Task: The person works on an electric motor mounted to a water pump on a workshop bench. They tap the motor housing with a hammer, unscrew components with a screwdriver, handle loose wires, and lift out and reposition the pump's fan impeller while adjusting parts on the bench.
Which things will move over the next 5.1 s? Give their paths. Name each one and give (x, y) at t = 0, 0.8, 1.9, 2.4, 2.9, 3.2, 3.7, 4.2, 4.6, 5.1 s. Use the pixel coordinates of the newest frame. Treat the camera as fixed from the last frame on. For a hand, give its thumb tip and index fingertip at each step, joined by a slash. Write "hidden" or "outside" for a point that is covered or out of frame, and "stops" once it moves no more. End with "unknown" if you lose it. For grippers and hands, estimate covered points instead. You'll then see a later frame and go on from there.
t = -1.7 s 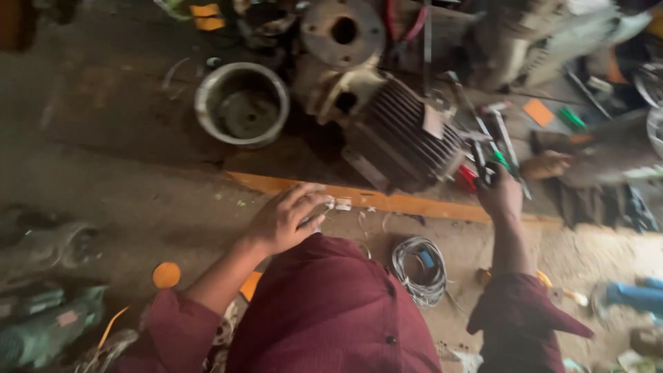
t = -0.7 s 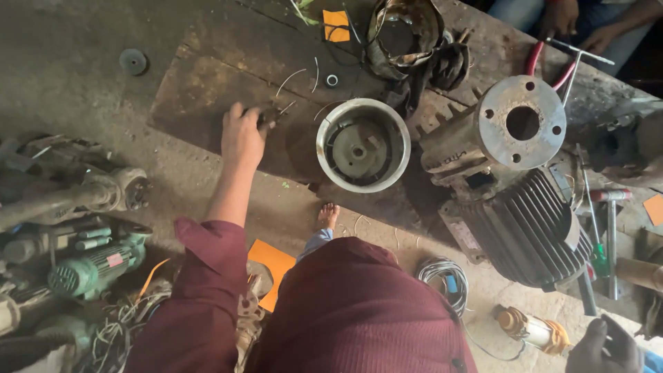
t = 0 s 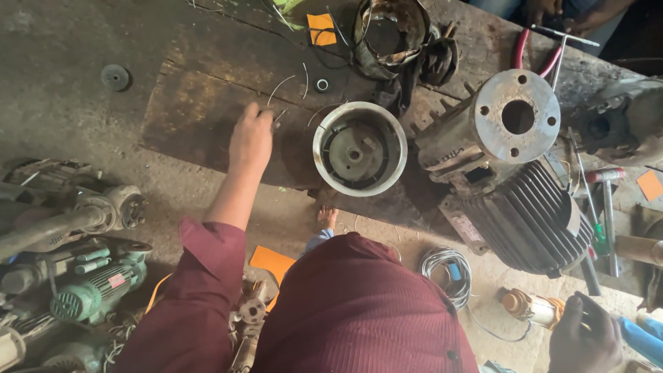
small steel bolt: (280, 115) (280, 115) (455, 248) (585, 250) (571, 230) (565, 228) (560, 226) (572, 232) (566, 227) (588, 237)
left hand: (273, 122)/(270, 116) (267, 122)/(262, 115) (471, 265)/(474, 252) (558, 287)/(555, 273) (543, 278)/(571, 268) (541, 273)/(567, 266) (534, 270)/(561, 270) (542, 273)/(567, 272) (537, 275)/(569, 271) (536, 268)/(566, 269)
right hand: (577, 311)/(578, 305) (558, 309)/(559, 306) (494, 285)/(514, 267) (598, 270)/(599, 259) (599, 247)/(601, 244) (591, 245)/(591, 239) (582, 242)/(583, 236) (591, 242)/(593, 242) (589, 233)/(570, 237) (596, 246)/(600, 242)

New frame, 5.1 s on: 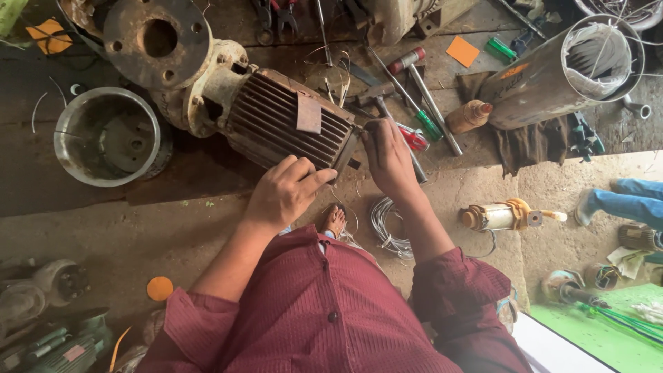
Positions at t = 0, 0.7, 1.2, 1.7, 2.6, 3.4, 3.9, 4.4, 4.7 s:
small steel bolt: hidden hidden hidden hidden (310, 214) (353, 207) (340, 198) (330, 191) (334, 192)
left hand: (315, 182)/(332, 170) (315, 184)/(331, 171) (315, 183)/(333, 172) (316, 183)/(332, 173) (276, 185)/(320, 184) (257, 208)/(280, 219) (211, 220)/(226, 226) (208, 218)/(221, 224) (211, 213)/(225, 219)
right hand: (365, 134)/(369, 129) (367, 126)/(371, 131) (365, 133)/(368, 131) (365, 134)/(367, 132) (326, 227)/(312, 208) (356, 205)/(356, 198) (335, 195)/(340, 189) (336, 188)/(335, 182) (336, 184)/(335, 183)

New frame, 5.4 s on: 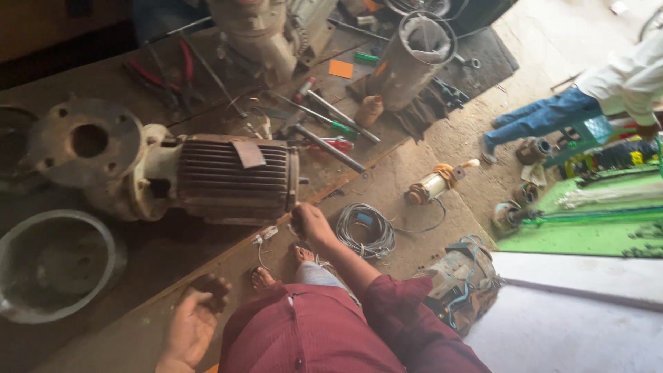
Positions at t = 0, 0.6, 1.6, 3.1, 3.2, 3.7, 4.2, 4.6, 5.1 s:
small steel bolt: (294, 210) (295, 208) (303, 196) (296, 193) (295, 195) (295, 197) hidden hidden hidden
left hand: (206, 290)/(216, 277) (221, 286)/(226, 265) (260, 240)/(254, 222) (268, 265)/(262, 245) (273, 260)/(263, 240) (302, 232)/(282, 200) (307, 204)/(304, 192) (297, 208)/(301, 191) (304, 187)/(295, 172)
right hand: (296, 198)/(289, 210) (295, 198)/(288, 208) (310, 200)/(311, 194) (302, 186)/(302, 201) (302, 193)/(303, 199) (306, 225)/(297, 224) (323, 166)/(317, 159) (303, 152)/(301, 149) (297, 155)/(290, 156)

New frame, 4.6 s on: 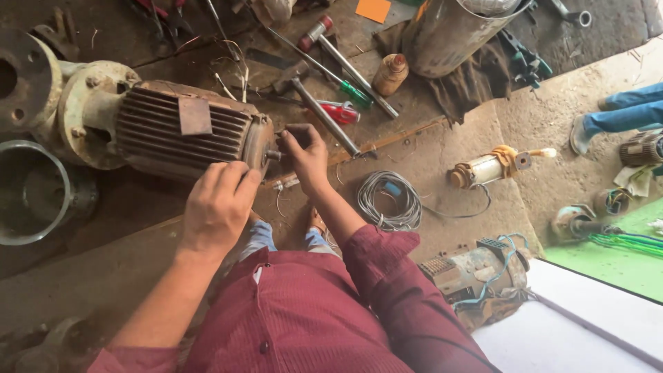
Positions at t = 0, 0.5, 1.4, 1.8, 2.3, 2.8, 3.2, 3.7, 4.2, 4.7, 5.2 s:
left hand: (247, 191)/(255, 172) (249, 171)/(239, 151) (190, 97)/(180, 84) (186, 98)/(178, 86) (186, 99)/(178, 86) (187, 98)/(180, 87) (182, 102)/(175, 92) (137, 96)/(114, 71) (140, 94)/(126, 74) (141, 92)/(133, 76) (141, 93)/(140, 82)
right hand: (278, 120)/(280, 115) (273, 122)/(270, 120) (268, 108)/(265, 108) (268, 111)/(261, 111) (268, 111)/(264, 110) (261, 109)/(262, 104) (261, 108)/(258, 101) (264, 108)/(258, 112) (258, 106)/(251, 108) (267, 105)/(261, 118) (267, 105)/(260, 116)

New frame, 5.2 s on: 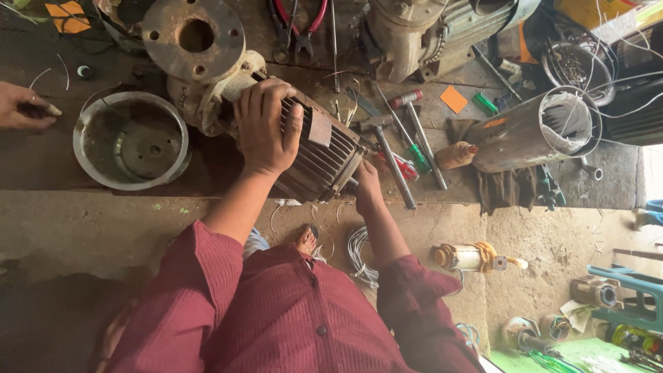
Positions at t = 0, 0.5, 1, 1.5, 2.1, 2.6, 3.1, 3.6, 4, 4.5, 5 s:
steel hammer: (391, 161) (391, 161) (391, 161) (389, 155) (421, 180) (380, 250) (373, 282) (372, 283) (401, 284) (373, 255) (379, 246)
left hand: (300, 105)/(292, 93) (302, 103)/(295, 90) (301, 103)/(294, 93) (304, 103)/(294, 95) (302, 109)/(294, 100) (327, 167)/(340, 151) (329, 184)/(343, 170) (331, 185)/(342, 171) (332, 184)/(344, 171) (333, 184)/(347, 172) (337, 178)/(357, 159)
right hand: (355, 144)/(340, 149) (356, 141)/(338, 153) (353, 140)/(337, 145) (385, 161)/(411, 148) (412, 207)/(410, 209) (367, 262)/(371, 253) (372, 283)/(360, 274) (360, 273)/(347, 273) (383, 271)/(379, 276) (356, 267)/(363, 260) (360, 264)/(372, 252)

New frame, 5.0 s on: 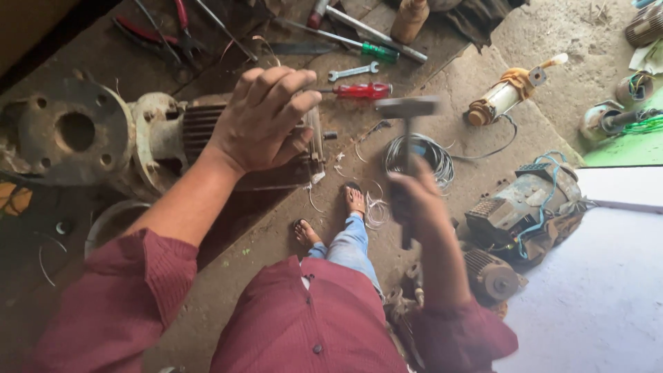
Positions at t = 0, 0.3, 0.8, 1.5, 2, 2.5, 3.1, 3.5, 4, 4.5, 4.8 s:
steel hammer: (407, 153) (345, 169) (343, 182) (397, 171) (386, 146) (402, 180) (394, 179) (337, 160) (44, 317) hidden hidden
left hand: (315, 131)/(316, 97) (314, 136)/(320, 107) (319, 140)/(316, 126) (321, 141)/(316, 129) (321, 139)/(316, 129) (324, 138)/(315, 130) (338, 167)/(329, 132) (285, 240)/(257, 215) (82, 336)/(84, 352) (55, 226)/(53, 211) (100, 158)/(106, 163)
right hand: (402, 183)/(405, 164) (333, 192)/(339, 169) (354, 194)/(357, 186) (393, 195)/(392, 183) (371, 167)/(370, 154) (368, 197)/(372, 190) (379, 203)/(379, 187) (312, 195)/(300, 168) (365, 186)/(362, 176) (356, 183)/(357, 173) (388, 142)/(388, 133)

